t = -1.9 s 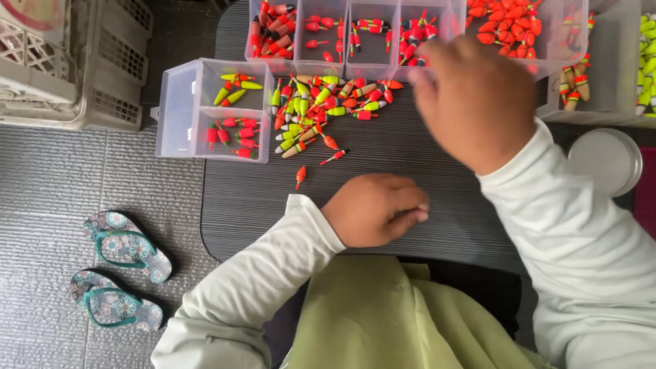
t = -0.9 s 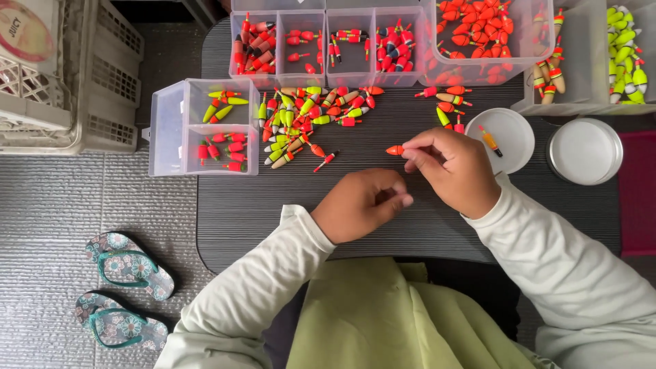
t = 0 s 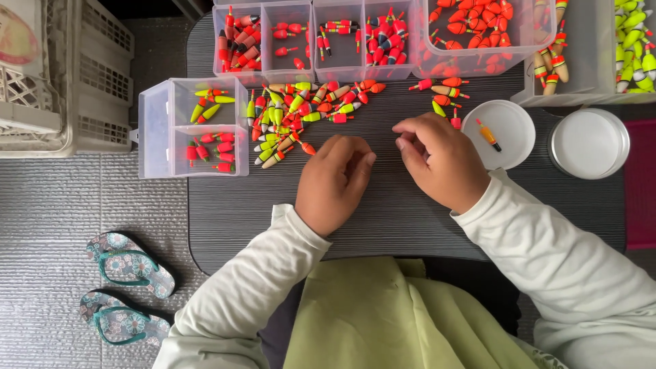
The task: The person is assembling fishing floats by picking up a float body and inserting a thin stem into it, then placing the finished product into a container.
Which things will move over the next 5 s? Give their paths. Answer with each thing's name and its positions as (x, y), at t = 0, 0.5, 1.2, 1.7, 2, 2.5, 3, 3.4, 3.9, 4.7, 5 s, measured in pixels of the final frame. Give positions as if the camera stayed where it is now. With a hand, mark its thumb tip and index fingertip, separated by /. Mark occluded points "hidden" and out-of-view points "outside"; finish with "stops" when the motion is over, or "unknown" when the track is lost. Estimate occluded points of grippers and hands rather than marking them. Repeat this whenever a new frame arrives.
slim red and black float: (322, 163) (325, 165) (374, 155) (376, 158) (380, 157) (380, 161) (376, 163) (380, 161) (381, 160) (369, 119) hidden
left hand: (370, 154)/(368, 155) (318, 176)/(312, 166) (363, 159)/(358, 158) (363, 160)/(364, 155) (363, 159)/(364, 155) (365, 161)/(365, 158) (366, 164)/(366, 160) (366, 164)/(364, 160) (364, 163)/(366, 160) (352, 128)/(353, 123) (334, 20)/outside
right hand: (401, 140)/(397, 128) (382, 162)/(383, 157) (385, 154)/(379, 148) (384, 153)/(386, 156) (381, 160)/(383, 153) (375, 164)/(381, 152) (382, 155)/(386, 161) (381, 163)/(384, 158) (379, 164)/(384, 156) (390, 148)/(387, 138) (388, 149)/(390, 130)

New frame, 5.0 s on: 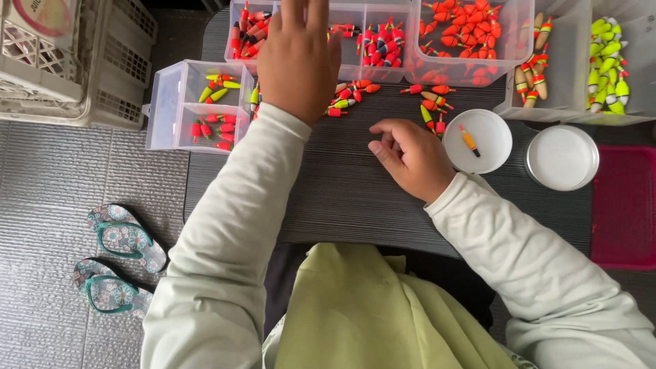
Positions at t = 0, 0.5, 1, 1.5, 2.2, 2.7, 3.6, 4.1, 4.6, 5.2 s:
red barrel-shaped float: (335, 112) (357, 129) (365, 138) (371, 134) (368, 135) (371, 133) (368, 136) stops
left hand: (331, 34)/outside (350, 131)/(348, 120) (367, 145)/(365, 129) (364, 136)/(364, 135) (366, 142)/(366, 131) (363, 135)/(364, 133) (365, 139)/(365, 136) (357, 128)/(364, 132) (368, 144)/(368, 131) (368, 144)/(368, 129)
right hand: (373, 147)/(376, 131) (375, 150)/(376, 131) (380, 143)/(378, 138) (386, 135)/(383, 142) (384, 133)/(383, 143) (385, 133)/(383, 140) (382, 139)/(380, 144) stops

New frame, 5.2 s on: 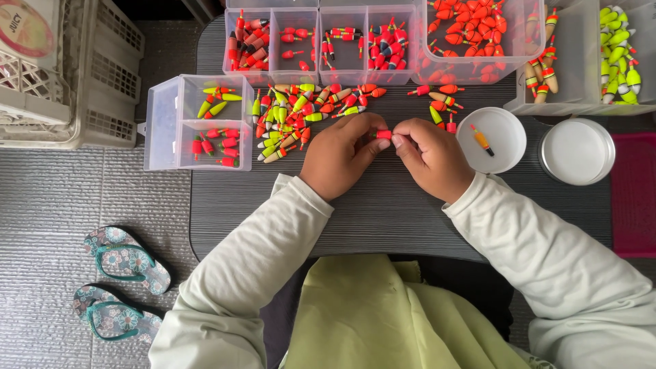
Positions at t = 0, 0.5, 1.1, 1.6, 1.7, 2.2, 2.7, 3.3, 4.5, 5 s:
red barrel-shaped float: (383, 134) (382, 135) (383, 133) (385, 133) (382, 133) (372, 130) (301, 139) (217, 149) stops
tan float with striped orange tip: (275, 156) (275, 156) (275, 156) (275, 156) (275, 156) (275, 156) (318, 158) (369, 160) (367, 165) (367, 165)
left hand: (384, 143)/(383, 127) (383, 144)/(384, 129) (385, 144)/(385, 126) (381, 135)/(385, 129) (382, 139)/(385, 129) (370, 136)/(375, 120) (270, 160)/(256, 140) (366, 167)/(362, 158) (370, 166)/(368, 156) (366, 169)/(369, 157)
right hand: (399, 139)/(394, 142) (398, 139)/(393, 145) (400, 135)/(395, 140) (399, 135)/(395, 138) (398, 138)/(394, 140) (397, 136)/(394, 135) (391, 141)/(389, 132) (383, 149)/(377, 143) (384, 158)/(379, 165) (385, 159)/(378, 165)

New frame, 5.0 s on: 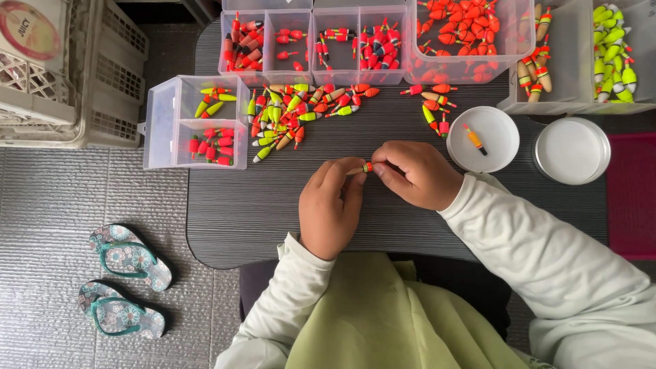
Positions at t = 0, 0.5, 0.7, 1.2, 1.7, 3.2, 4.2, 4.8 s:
tan float with striped orange tip: (360, 169) (361, 171) (364, 172) (365, 173) (365, 174) (420, 121) hidden hidden
yellow float with orange tip: (429, 116) (429, 116) (429, 116) (429, 116) (429, 116) hidden (398, 132) (365, 184)
left hand: (360, 173)/(363, 161) (366, 173)/(365, 163) (359, 172)/(362, 168) (357, 171)/(363, 167) (359, 172)/(364, 168) (371, 177)/(356, 149) (372, 179)/(370, 160) (366, 181)/(365, 186)
right hand: (380, 162)/(373, 169) (381, 164)/(373, 170) (379, 164)/(370, 170) (381, 165)/(373, 173) (381, 167)/(369, 169) (444, 129)/(436, 131) (418, 138)/(423, 138) (380, 182)/(378, 177)

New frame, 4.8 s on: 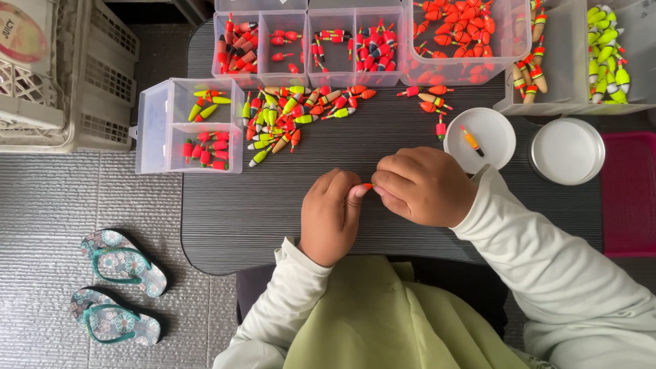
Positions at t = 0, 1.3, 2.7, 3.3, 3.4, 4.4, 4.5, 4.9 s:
yellow float with orange tip: (364, 187) (366, 182) (367, 181) (365, 178) (363, 178) (241, 119) (227, 113) (227, 113)
orange oval float: (295, 137) (295, 137) (295, 137) (295, 137) (295, 137) (295, 137) (295, 137) (312, 134)
left hand: (364, 183)/(363, 188) (362, 179)/(362, 180) (359, 180)/(364, 178) (361, 178)/(366, 171) (360, 179)/(365, 170) (264, 131)/(247, 112) (299, 147)/(285, 140) (299, 142)/(294, 137)
right hand: (379, 184)/(376, 178) (385, 180)/(382, 180) (385, 178)/(378, 175) (386, 177)/(379, 172) (385, 176)/(380, 170) (384, 173)/(378, 156) stops

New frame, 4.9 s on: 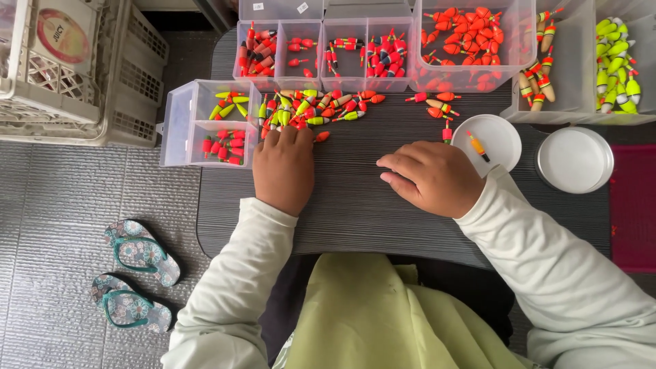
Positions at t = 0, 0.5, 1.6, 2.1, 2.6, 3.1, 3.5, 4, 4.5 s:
orange oval float: (322, 136) (370, 160) (382, 169) stops
tan float with orange stem: (303, 145) (312, 146) hidden (357, 153) stops
left hand: (309, 144)/(306, 139) (361, 164)/(359, 160) (367, 175)/(369, 172) stops

